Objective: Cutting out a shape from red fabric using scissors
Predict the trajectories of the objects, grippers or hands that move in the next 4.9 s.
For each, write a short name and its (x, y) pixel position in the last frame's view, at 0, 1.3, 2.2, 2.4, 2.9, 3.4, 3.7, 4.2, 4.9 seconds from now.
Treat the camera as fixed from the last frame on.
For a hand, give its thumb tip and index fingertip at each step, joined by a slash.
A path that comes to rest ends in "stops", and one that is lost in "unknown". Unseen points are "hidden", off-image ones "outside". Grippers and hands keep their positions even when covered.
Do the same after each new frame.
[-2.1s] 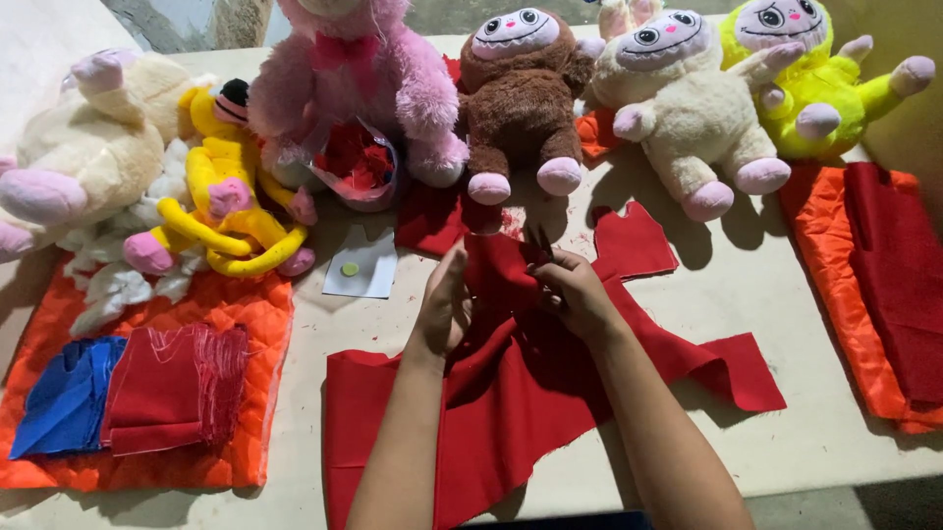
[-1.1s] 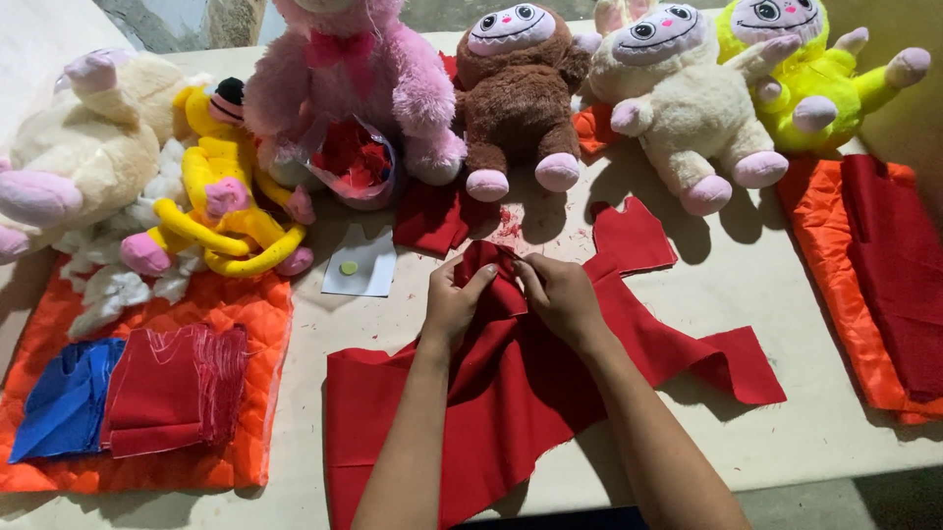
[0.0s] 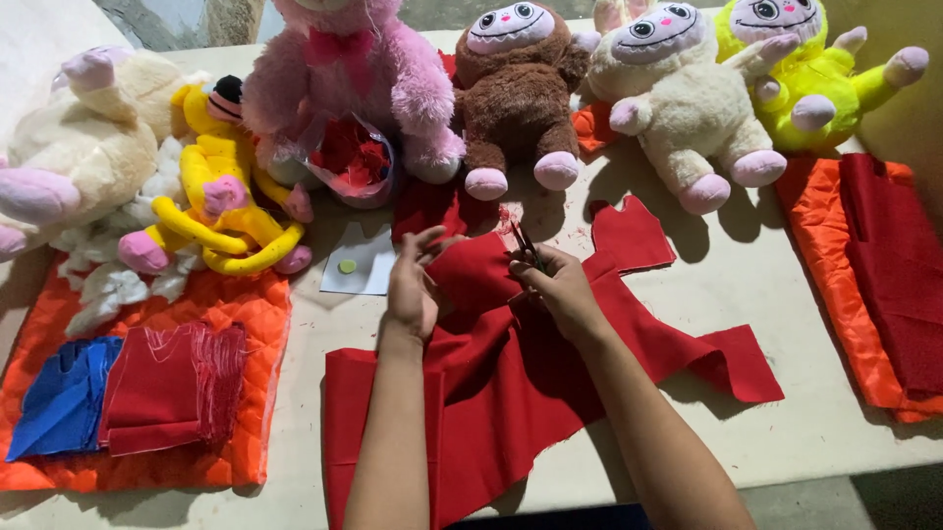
small black thread snips: (526, 250) (519, 256) (506, 269) stops
small red fabric piece: (476, 272) (464, 272) (461, 270) (460, 265) (456, 262) (461, 264) stops
left hand: (405, 231)/(440, 226) (473, 273)/(474, 255) (477, 263)/(465, 246) (481, 261)/(460, 233) (474, 261)/(446, 225) (479, 268)/(459, 235) (473, 263)/(451, 228) (481, 268)/(458, 229) (484, 268)/(458, 227)
right hand: (511, 266)/(513, 262) (520, 245)/(512, 270) (513, 270)/(500, 284) (512, 273)/(497, 282) stops

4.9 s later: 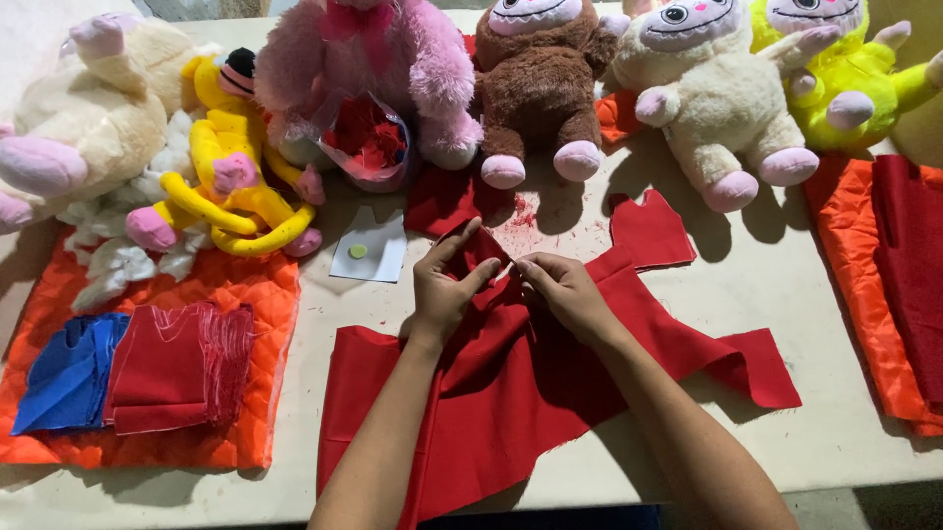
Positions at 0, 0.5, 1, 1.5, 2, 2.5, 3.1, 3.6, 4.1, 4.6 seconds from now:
small red fabric piece: (479, 258) (478, 257) (480, 258) (481, 257) (484, 258) (486, 260) (490, 262) (492, 266) stops
left hand: (499, 260)/(475, 217) (497, 260)/(472, 214) (504, 264)/(477, 218) (502, 264)/(476, 215) (504, 267)/(478, 218) (507, 269)/(480, 218) (514, 275)/(489, 221) (519, 281)/(498, 226) (527, 289)/(510, 223) (521, 285)/(498, 218)

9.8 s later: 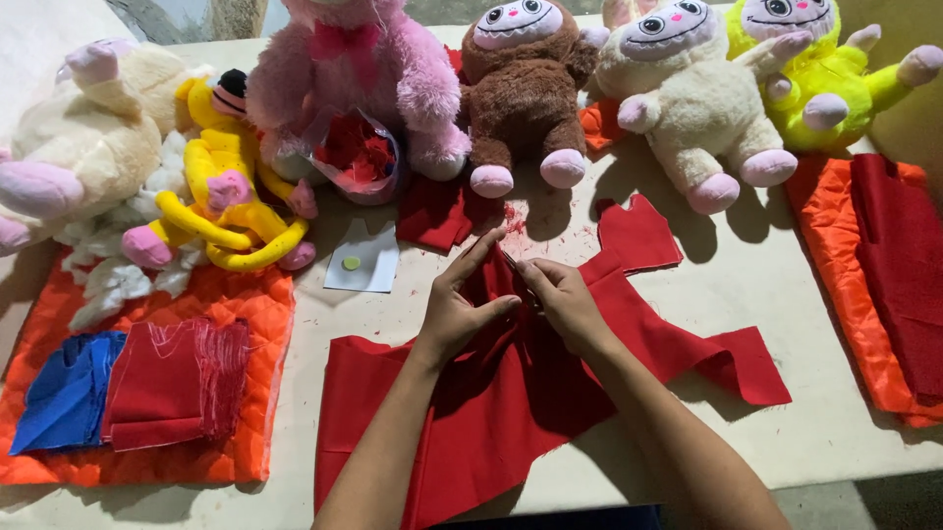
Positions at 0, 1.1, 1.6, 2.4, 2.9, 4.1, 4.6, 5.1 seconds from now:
small black thread snips: (514, 265) (517, 263) (519, 263) (518, 265) (519, 262) (528, 259) (526, 268) (535, 258)
small red fabric piece: (492, 278) (495, 281) (496, 281) (491, 278) (499, 284) (498, 281) (498, 298) (501, 292)
left hand: (524, 303)/(499, 230) (524, 304)/(503, 231) (528, 306)/(505, 231) (523, 300)/(493, 223) (528, 310)/(505, 234) (522, 315)/(483, 219) (502, 276)/(485, 236) (488, 271)/(497, 253)
right hand: (526, 268)/(514, 281) (527, 263)/(514, 279) (530, 261)/(519, 280) (528, 266)/(520, 283) (530, 261)/(526, 286) (535, 256)/(527, 274) (504, 280)/(509, 280) (532, 240)/(524, 266)

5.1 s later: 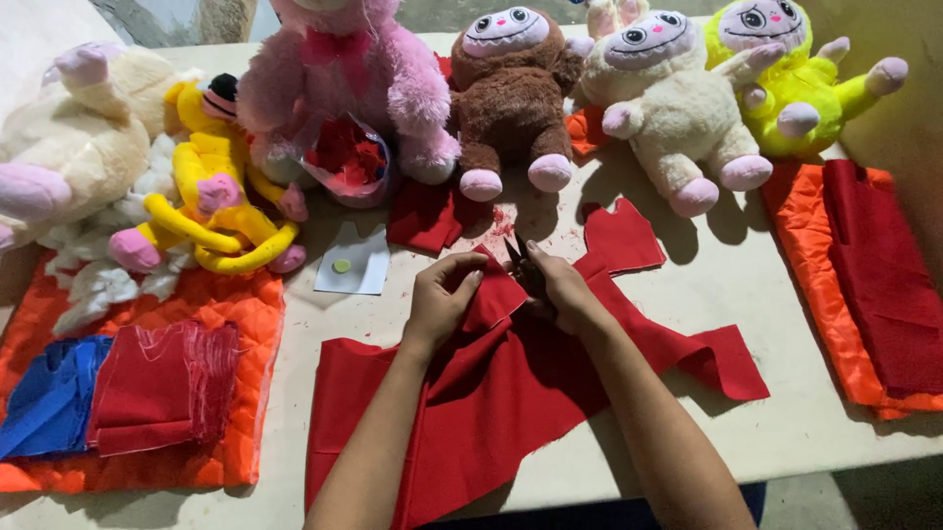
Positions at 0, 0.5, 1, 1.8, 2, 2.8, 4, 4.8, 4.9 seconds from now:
small black thread snips: (523, 259) (508, 269) stops
left hand: (477, 272)/(487, 255) (491, 280)/(485, 253) (492, 284)/(484, 251) (493, 283)/(482, 248) (493, 285)/(483, 250) (499, 288)/(490, 250) (490, 276)/(475, 234) stops
right hand: (520, 241)/(512, 267) (512, 261)/(501, 269) (510, 269)/(498, 271) stops

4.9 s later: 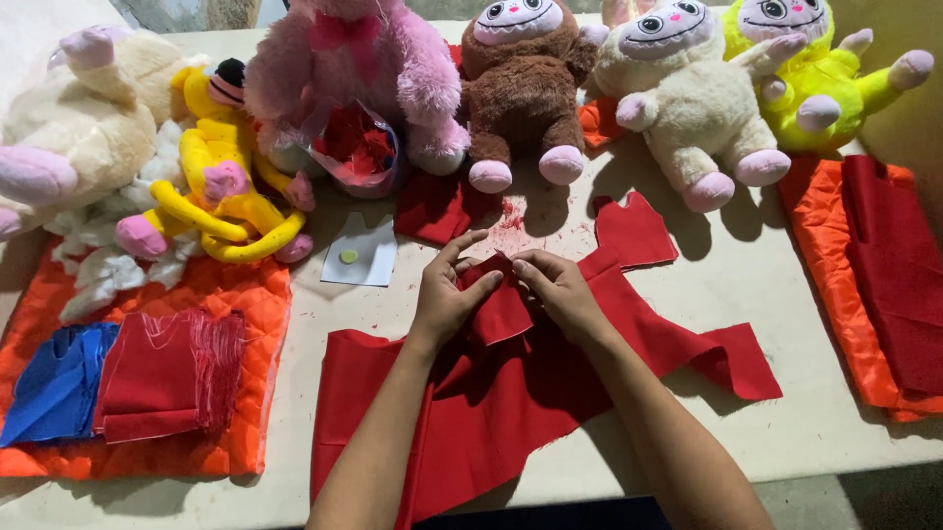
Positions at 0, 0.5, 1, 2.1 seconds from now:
small black thread snips: (511, 264) (511, 264) (533, 247) (572, 212)
small red fabric piece: (497, 300) (498, 301) (483, 291) (433, 257)
left hand: (499, 274)/(484, 225) (503, 273)/(487, 223) (482, 263)/(461, 221) (403, 226)/(409, 216)
right hand: (517, 262)/(507, 263) (518, 262)/(506, 265) (530, 251)/(523, 248) (553, 207)/(546, 217)

